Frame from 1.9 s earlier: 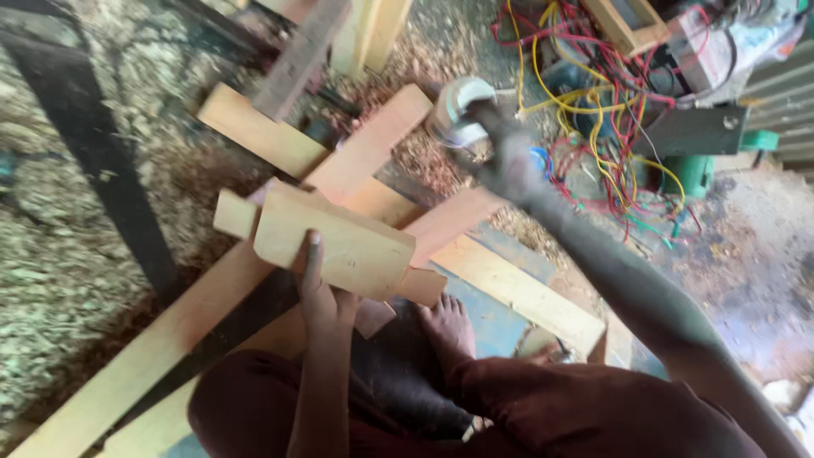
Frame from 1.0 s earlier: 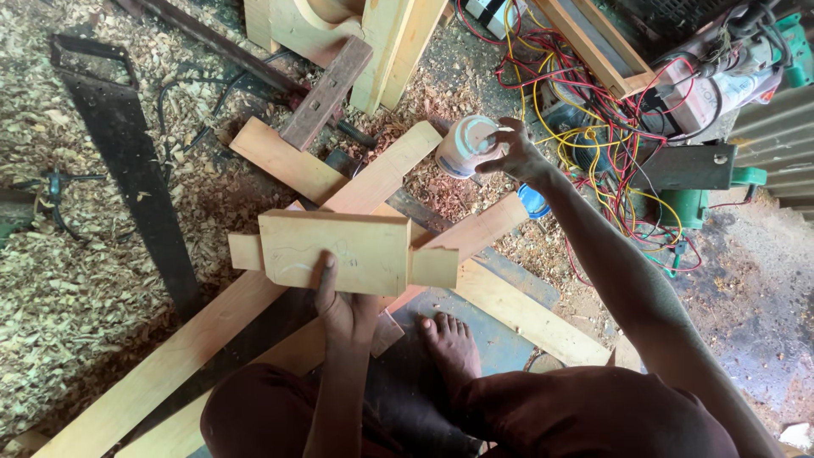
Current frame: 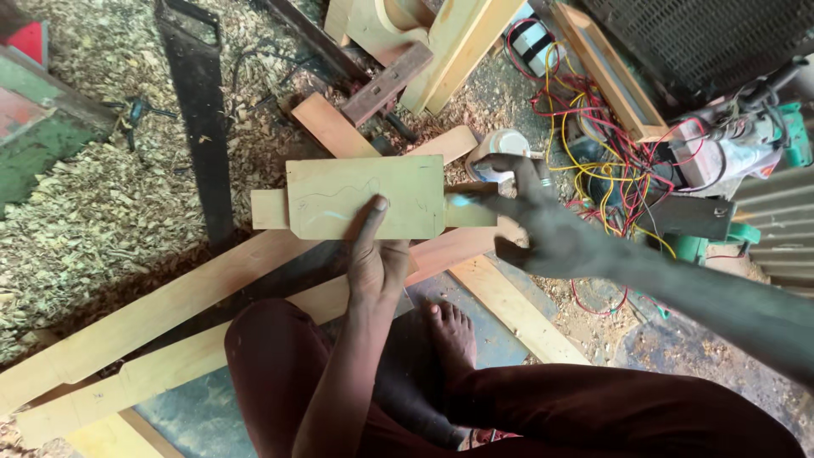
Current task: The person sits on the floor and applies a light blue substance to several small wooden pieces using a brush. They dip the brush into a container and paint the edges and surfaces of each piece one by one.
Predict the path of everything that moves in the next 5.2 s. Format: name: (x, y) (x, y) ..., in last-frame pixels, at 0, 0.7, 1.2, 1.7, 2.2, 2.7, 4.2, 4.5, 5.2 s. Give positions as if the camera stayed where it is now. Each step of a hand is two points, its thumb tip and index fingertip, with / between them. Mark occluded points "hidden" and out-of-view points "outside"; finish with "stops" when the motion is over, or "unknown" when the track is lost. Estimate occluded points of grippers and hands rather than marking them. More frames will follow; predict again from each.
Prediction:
wooden block with a tenon at each end: (365, 197) (348, 202) (348, 206) (335, 204) (331, 207) (325, 210) (319, 202) (310, 204) (309, 203)
left hand: (379, 206)/(371, 188) (365, 210)/(360, 200) (363, 211)/(360, 202) (350, 208)/(347, 198) (350, 211)/(345, 200) (343, 210)/(335, 200) (338, 207)/(329, 197) (325, 204)/(319, 195) (326, 205)/(321, 196)
right hand: (502, 248)/(459, 198) (502, 240)/(467, 199) (466, 254)/(432, 215) (500, 211)/(462, 183) (483, 250)/(451, 196) (467, 261)/(429, 219) (461, 231)/(416, 187) (460, 254)/(414, 227) (473, 213)/(432, 206)

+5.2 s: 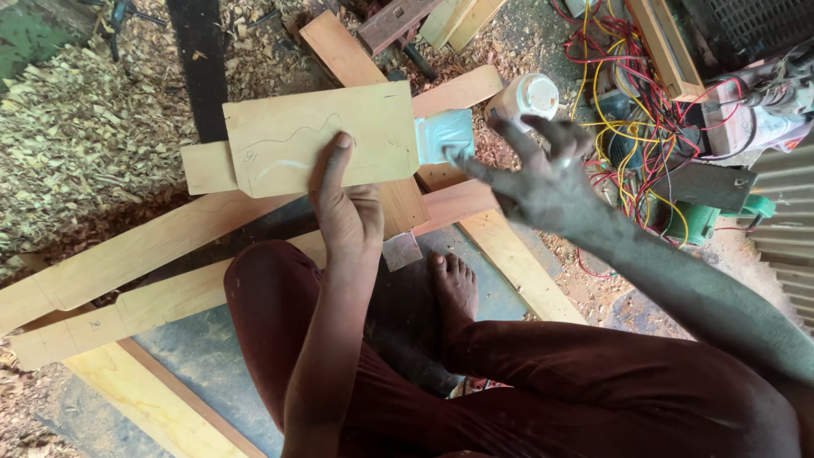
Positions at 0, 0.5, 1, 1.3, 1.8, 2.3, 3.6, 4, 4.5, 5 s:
wooden block with a tenon at each end: (322, 139) (336, 140) (339, 138) (354, 140) (387, 151) (384, 152) (374, 152) (387, 139) (324, 172) (330, 200)
left hand: (341, 142)/(336, 131) (361, 148)/(351, 137) (359, 146)/(353, 136) (359, 145)/(359, 134) (383, 158)/(396, 147) (381, 161)/(394, 147) (373, 160)/(386, 147) (384, 159)/(391, 147) (302, 170)/(338, 150) (332, 162)/(348, 163)
right hand: (500, 167)/(458, 155) (528, 153)/(459, 128) (518, 180)/(456, 159) (514, 196)/(469, 173) (481, 203)/(459, 192) (480, 212)/(460, 189) (478, 220)/(460, 180) (568, 128)/(564, 98) (542, 146)/(546, 100) (537, 142)/(541, 111)

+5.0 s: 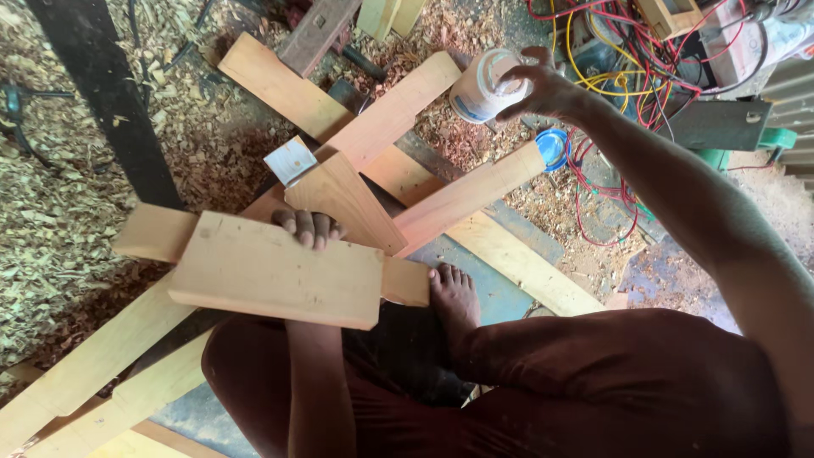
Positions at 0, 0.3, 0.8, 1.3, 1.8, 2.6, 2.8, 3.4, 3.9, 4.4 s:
wooden block with a tenon at each end: (277, 270) (278, 273) (252, 285) (235, 294) (218, 292) (218, 316) (213, 321) (227, 292) (240, 277) (245, 271)
left hand: (270, 228)/(286, 226) (270, 226)/(279, 235) (232, 239)/(245, 247) (197, 265)/(223, 256) (199, 254)/(207, 253) (175, 286)/(206, 280) (167, 290)/(199, 283) (200, 259)/(219, 255) (213, 238)/(220, 239) (221, 234)/(225, 238)
right hand: (502, 125)/(501, 88) (501, 112)/(493, 86) (406, 307)/(353, 267) (408, 336)/(338, 273) (389, 382)/(320, 341) (410, 335)/(337, 294) (414, 326)/(353, 297) (406, 330)/(331, 289) (354, 349)/(302, 289) (333, 342)/(295, 309)

